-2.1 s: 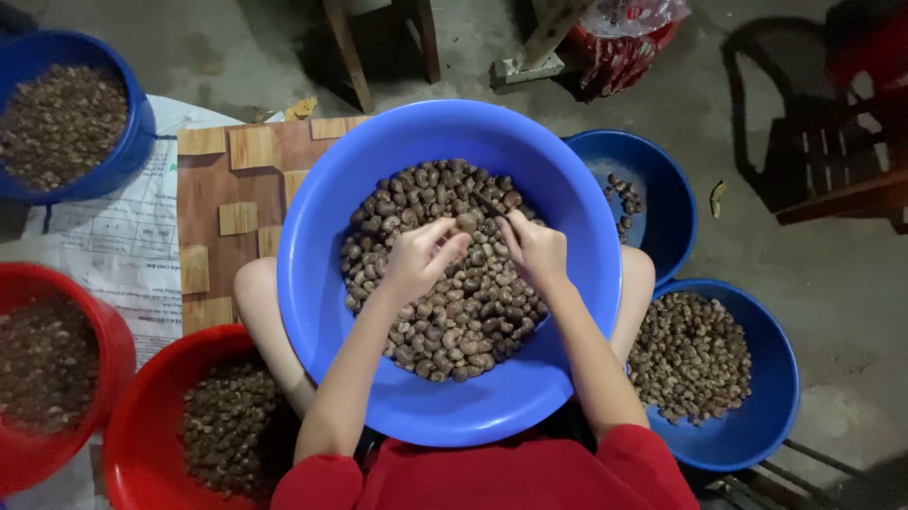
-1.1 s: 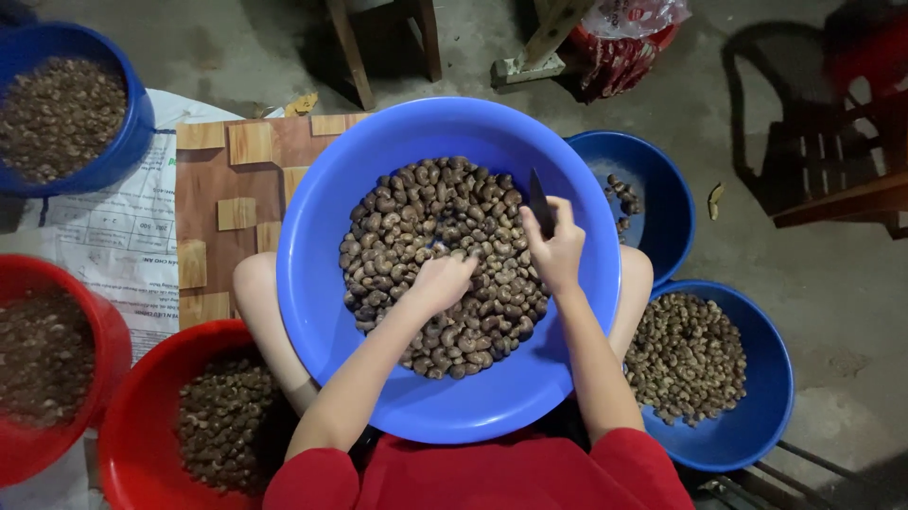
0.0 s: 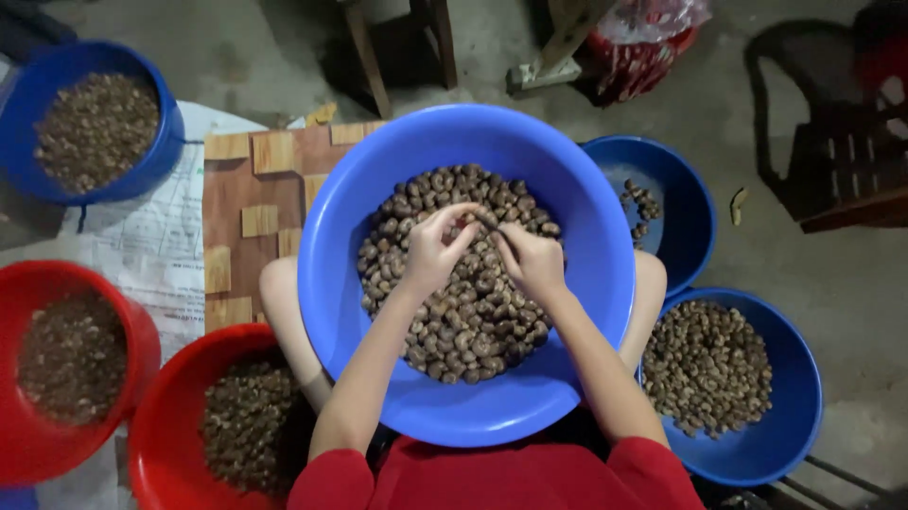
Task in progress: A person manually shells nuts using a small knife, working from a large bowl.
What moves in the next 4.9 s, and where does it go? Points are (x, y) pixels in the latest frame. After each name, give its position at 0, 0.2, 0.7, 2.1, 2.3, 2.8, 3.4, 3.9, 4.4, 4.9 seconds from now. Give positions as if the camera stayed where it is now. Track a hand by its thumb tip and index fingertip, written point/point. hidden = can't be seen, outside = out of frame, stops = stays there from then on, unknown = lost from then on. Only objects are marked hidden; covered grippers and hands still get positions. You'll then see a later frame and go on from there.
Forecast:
small dark knife: (491, 222) (489, 224) (499, 217) (532, 194) (524, 205) (503, 224) (513, 217) (514, 203) (506, 207) (507, 220)
brown cashew nut: (478, 214) (475, 211) (473, 204) (509, 210) (503, 215) (478, 218) (488, 238) (495, 219) (492, 208) (492, 212)
left hand: (475, 225)/(476, 207) (473, 225)/(470, 208) (480, 214)/(474, 205) (499, 230)/(496, 214) (496, 232)/(492, 218) (483, 228)/(480, 213) (487, 248)/(487, 228) (496, 234)/(496, 213) (490, 224)/(494, 214) (489, 220)/(486, 216)
right hand: (495, 238)/(498, 235) (496, 239)/(500, 234) (506, 227)/(512, 237) (511, 215)/(513, 209) (507, 223)/(506, 214) (512, 232)/(512, 229) (504, 234)/(501, 236) (500, 229)/(497, 221) (512, 214)/(513, 212) (513, 226)/(514, 225)

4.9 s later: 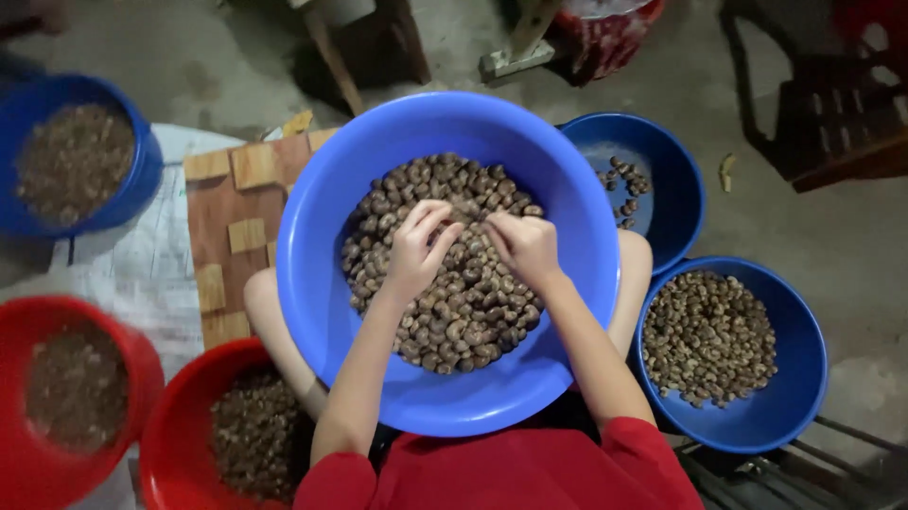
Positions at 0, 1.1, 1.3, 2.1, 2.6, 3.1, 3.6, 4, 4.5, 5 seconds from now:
small dark knife: (480, 218) (528, 157) (505, 172) (486, 208) (489, 202) (486, 194) (487, 196) (483, 199) (483, 189) (477, 199)
brown cashew nut: hidden hidden (461, 205) (442, 200) (438, 201) (454, 214) (463, 214) (437, 208) (452, 219) (450, 214)
left hand: (458, 223)/(456, 217) (437, 228)/(430, 218) (460, 208)/(461, 201) (439, 214)/(447, 202) (438, 218)/(440, 206) (453, 230)/(449, 212) (464, 231)/(458, 205) (439, 220)/(431, 198) (453, 231)/(450, 208) (451, 228)/(451, 213)
right hand: (486, 224)/(487, 223) (509, 169)/(525, 161) (489, 190)/(495, 189) (486, 214)/(487, 212) (493, 212)/(499, 219) (492, 203)/(506, 211) (471, 220)/(477, 222) (488, 211)/(505, 221) (492, 204)/(495, 220) (478, 217)/(471, 223)

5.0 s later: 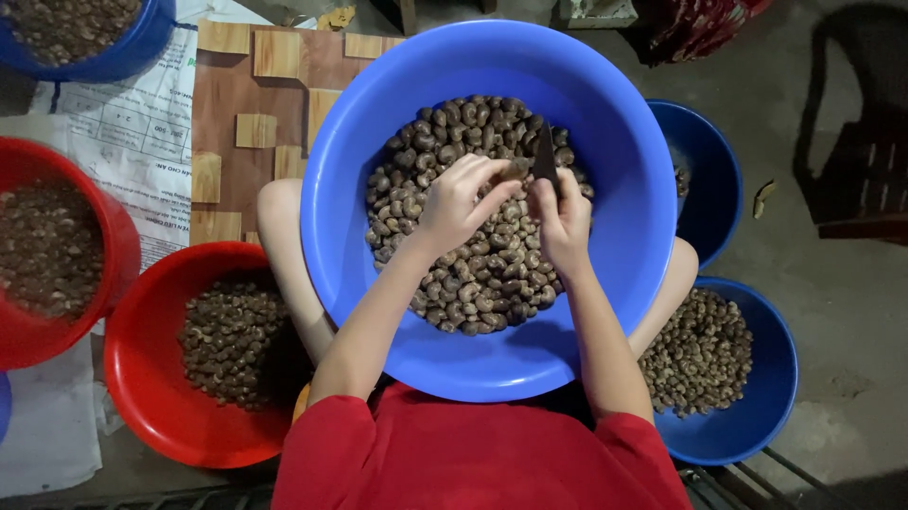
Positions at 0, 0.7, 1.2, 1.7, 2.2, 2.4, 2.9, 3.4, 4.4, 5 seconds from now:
small dark knife: (545, 160) (522, 169) (547, 156) (552, 166) (524, 172) (538, 159) (517, 177) (681, 177) (553, 154) (553, 155)
brown cashew nut: (516, 169) (495, 160) (505, 173) (519, 197) (499, 167) (497, 175) (502, 177) hidden hidden hidden
left hand: (514, 185)/(516, 168) (492, 172)/(494, 165) (501, 180)/(506, 188) (518, 206)/(520, 199) (499, 184)/(484, 206) (497, 185)/(481, 213) (504, 193)/(478, 212) (501, 188)/(495, 173) (503, 222)/(501, 196) (516, 224)/(520, 199)
right hand: (540, 180)/(530, 185) (538, 183)/(541, 187) (549, 171)/(558, 186) (532, 178)/(530, 183) (529, 188)/(530, 180) (548, 180)/(551, 178) (524, 188)/(529, 196) (652, 155)/(678, 152) (547, 166)/(546, 172) (773, 337)/(757, 366)

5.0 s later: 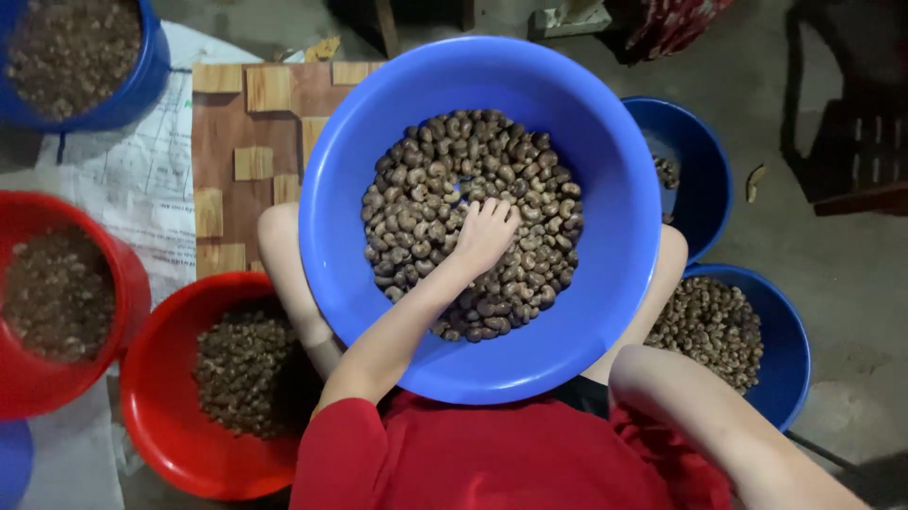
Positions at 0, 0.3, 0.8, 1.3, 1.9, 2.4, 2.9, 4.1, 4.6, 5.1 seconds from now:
small dark knife: (534, 164) (534, 164) (533, 165) (516, 169) (520, 177) (527, 175) (497, 191) (508, 178) (533, 170) (523, 182)
brown cashew nut: hidden hidden (503, 184) (480, 174) (507, 195) (497, 184) (471, 174) (472, 176) (514, 201) (499, 202)
left hand: (511, 234)/(512, 210) (505, 220)/(500, 213) (494, 182)/(501, 174) (476, 185)/(484, 188) (489, 210)/(506, 189) (490, 202)/(485, 177) (469, 184)/(466, 168) (471, 184)/(469, 169) (497, 205)/(507, 194) (485, 204)/(500, 210)
right hand: (757, 318)/(744, 348) (846, 428)/(840, 446) (512, 185)/(517, 182) (510, 189)/(505, 185) (509, 203)/(510, 206) (515, 199)/(517, 194) (507, 203)/(506, 196) (521, 195)/(523, 196) (524, 186)/(525, 207) (509, 204)/(510, 206)

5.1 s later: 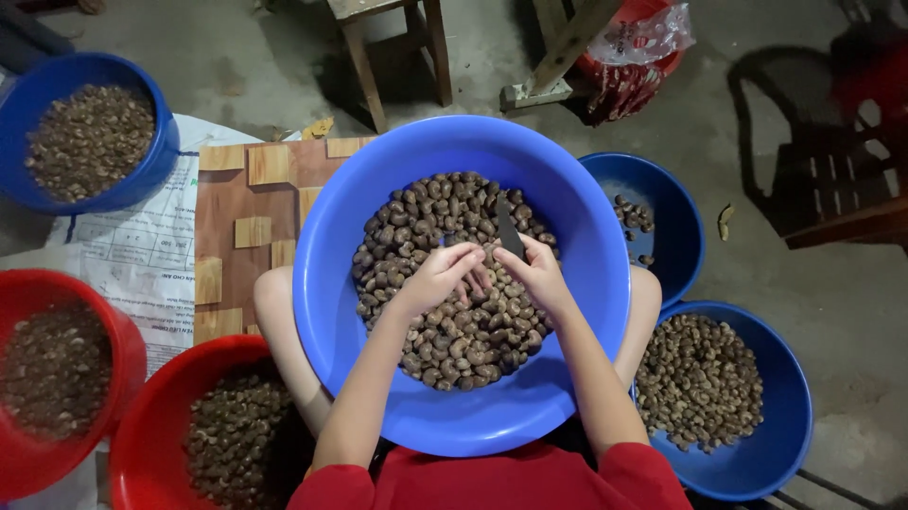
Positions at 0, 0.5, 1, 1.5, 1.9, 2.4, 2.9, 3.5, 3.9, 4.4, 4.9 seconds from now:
small dark knife: (508, 231) (488, 234) (490, 235) (507, 238) (509, 231) (515, 234) (559, 215) (595, 183) (509, 214) (499, 221) (506, 218)
brown cashew nut: (487, 251) (464, 230) (474, 244) (490, 251) (476, 234) (475, 229) hidden hidden hidden hidden hidden
left hand: (475, 253)/(489, 258) (467, 237)/(472, 238) (471, 253)/(466, 241) (491, 264)/(489, 241) (471, 245)/(475, 233) (469, 239)/(467, 224) (506, 257)/(494, 225) (458, 264)/(457, 264) (478, 234)/(479, 228) stops
right hand: (496, 252)/(497, 254) (498, 248)/(500, 252) (501, 247)/(508, 249) (496, 251)/(491, 252) (517, 242)/(508, 244) (519, 241)/(521, 242) (529, 223)/(533, 226) (583, 197)/(590, 189) (498, 234)/(504, 225) (487, 233)/(491, 226) (509, 228)/(516, 230)

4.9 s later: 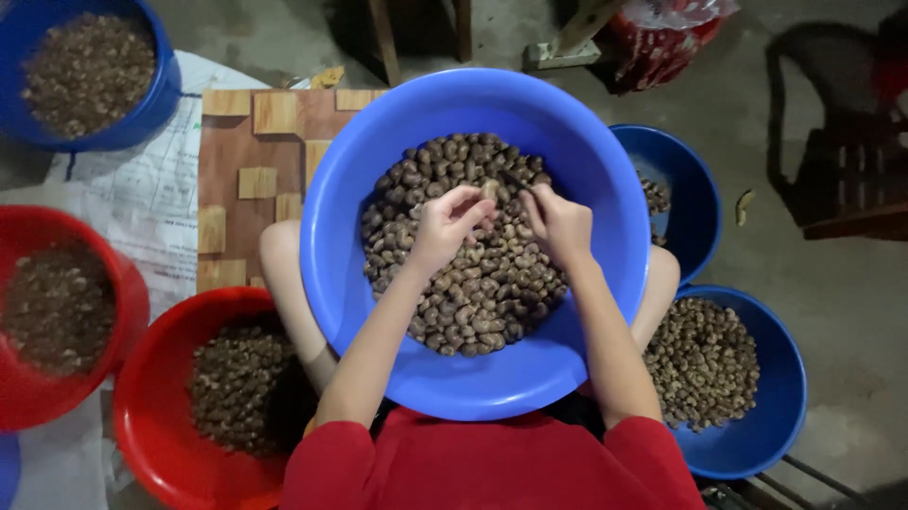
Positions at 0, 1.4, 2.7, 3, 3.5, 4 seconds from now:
small dark knife: (524, 186) (511, 188) (512, 196) (507, 209) (519, 187) (514, 192)
brown cashew nut: (490, 190) (487, 199) (474, 189) (480, 190) (496, 209) (485, 191)
left hand: (490, 203)/(491, 199) (486, 210)/(485, 203) (474, 198)/(467, 183) (475, 202)/(471, 185) (502, 223)/(504, 203) (480, 199)/(479, 195)
right hand: (526, 196)/(532, 199) (522, 203)/(530, 203) (523, 207)/(529, 220) (515, 209)/(523, 226) (507, 209)/(507, 207) (525, 204)/(533, 209)

